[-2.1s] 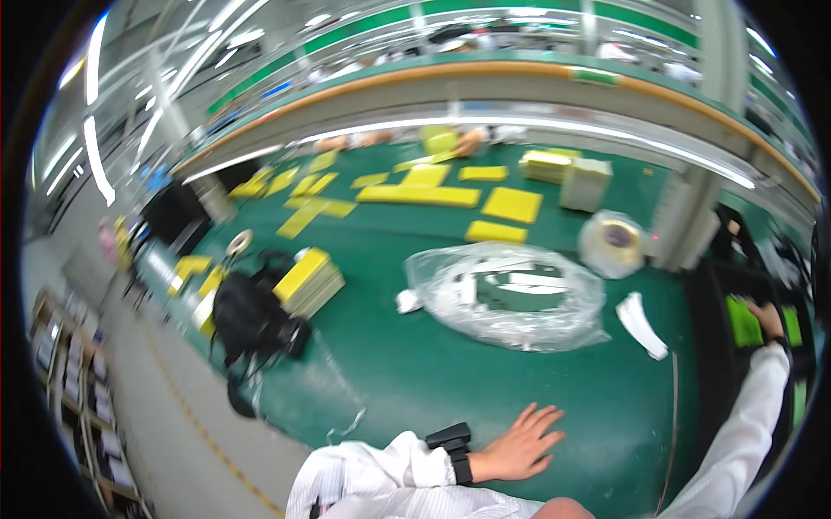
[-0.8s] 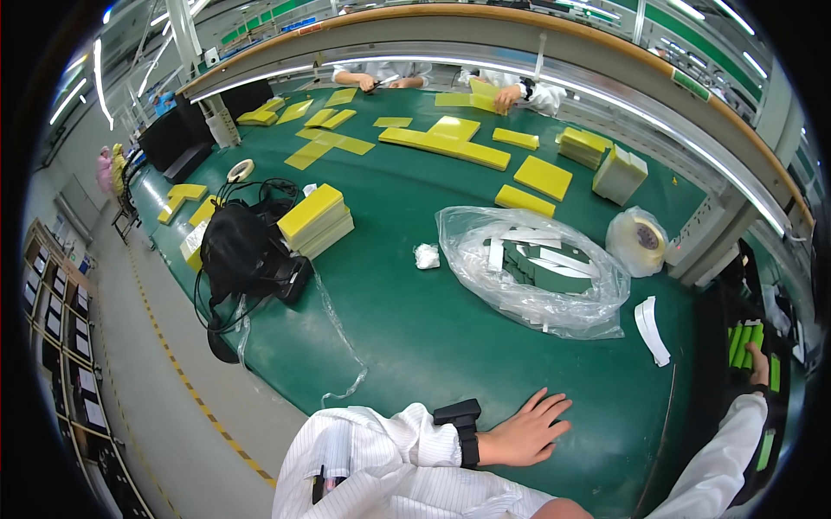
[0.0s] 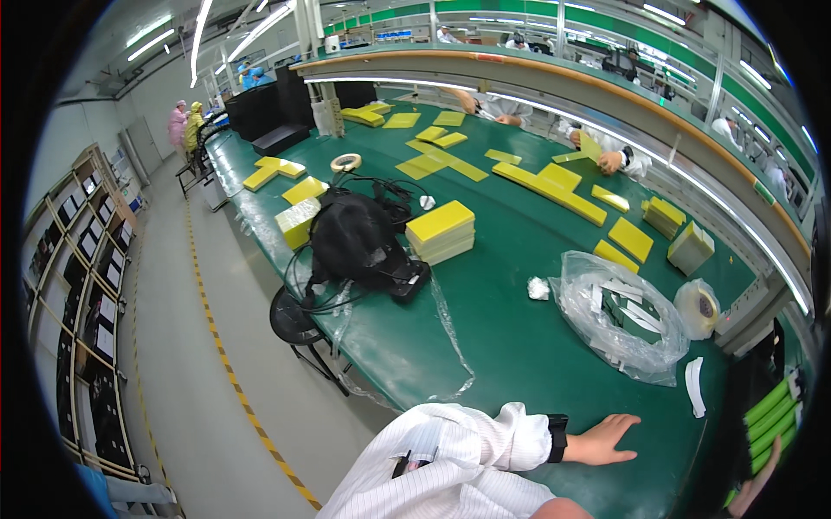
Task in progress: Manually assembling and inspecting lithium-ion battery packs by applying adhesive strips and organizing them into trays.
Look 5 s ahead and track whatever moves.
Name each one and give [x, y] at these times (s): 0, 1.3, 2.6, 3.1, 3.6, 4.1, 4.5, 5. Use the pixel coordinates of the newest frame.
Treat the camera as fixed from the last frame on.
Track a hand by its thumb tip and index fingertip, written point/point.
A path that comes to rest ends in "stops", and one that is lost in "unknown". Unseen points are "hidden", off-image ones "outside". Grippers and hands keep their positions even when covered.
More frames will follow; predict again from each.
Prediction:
green battery pack with metal tabs: [771, 422] [591, 375] [595, 376] [595, 373] [597, 372] [590, 372] stops
green adhesive strip with white backing: hidden hidden hidden hidden hidden [615, 394] [588, 411] [564, 433]
left hand: [628, 456]/[638, 420] [558, 397]/[564, 354] [565, 397]/[576, 352] [566, 391]/[578, 348] [568, 391]/[582, 344] [573, 370]/[589, 356] [584, 419]/[585, 409] [566, 434]/[562, 431]

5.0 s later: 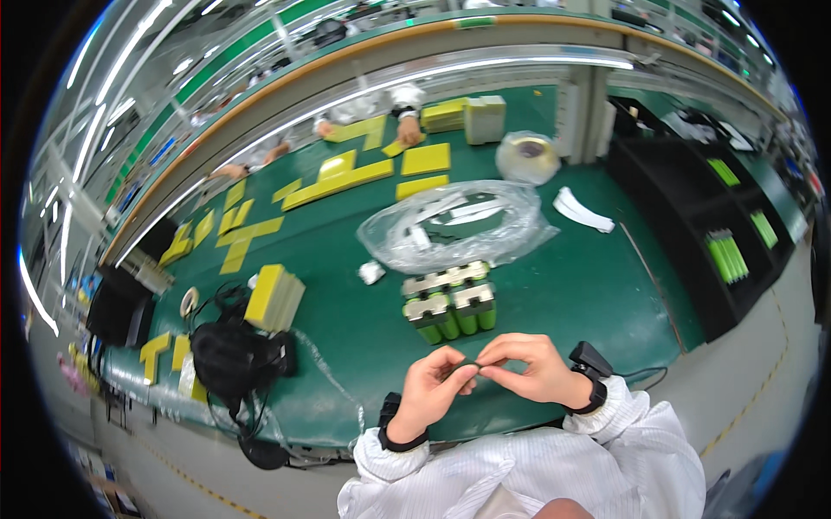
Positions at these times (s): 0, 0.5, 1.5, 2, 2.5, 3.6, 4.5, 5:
green adhesive strip with white backing: [473, 366] hidden hidden hidden hidden [521, 340] stops
left hand: [472, 367]/[469, 367] [495, 363]/[486, 361] [506, 366]/[510, 344] [494, 365]/[502, 342] [512, 363]/[522, 334] [427, 461]/[431, 457] [506, 430]/[495, 418] [552, 462]/[539, 452]
right hand: [488, 368]/[485, 361] [556, 262]/[552, 257] [502, 311]/[501, 299] [500, 309]/[498, 301] [513, 303]/[509, 297] [589, 410]/[579, 400] [564, 418]/[554, 411] [663, 425]/[651, 418]

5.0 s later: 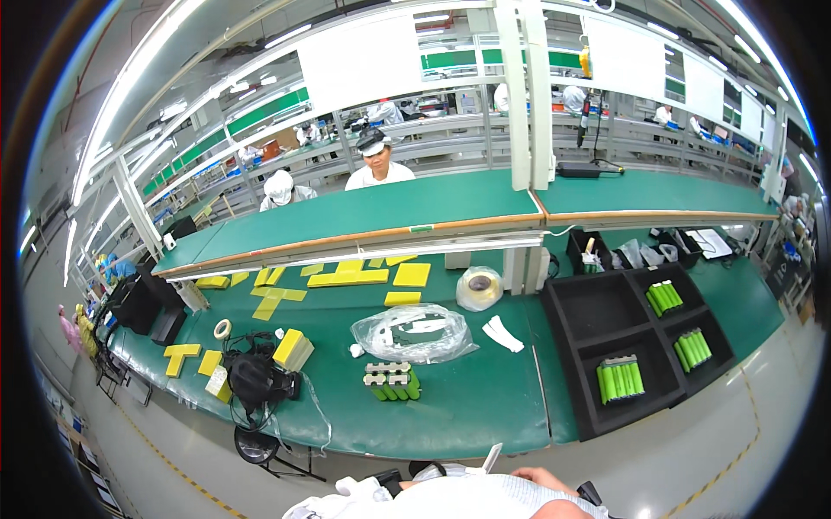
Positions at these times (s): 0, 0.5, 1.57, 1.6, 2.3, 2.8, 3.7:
left hand: [435, 487]/[430, 480] [435, 492]/[432, 467] [469, 416]/[466, 405] [468, 416]/[465, 406] [443, 460]/[439, 460] [451, 469]/[447, 453] [442, 491]/[438, 488]
right hand: [509, 486]/[505, 480] [516, 465]/[513, 462] [487, 451]/[482, 453] [488, 450]/[483, 453] [524, 441]/[522, 441] [464, 450]/[457, 444] [481, 453]/[474, 451]

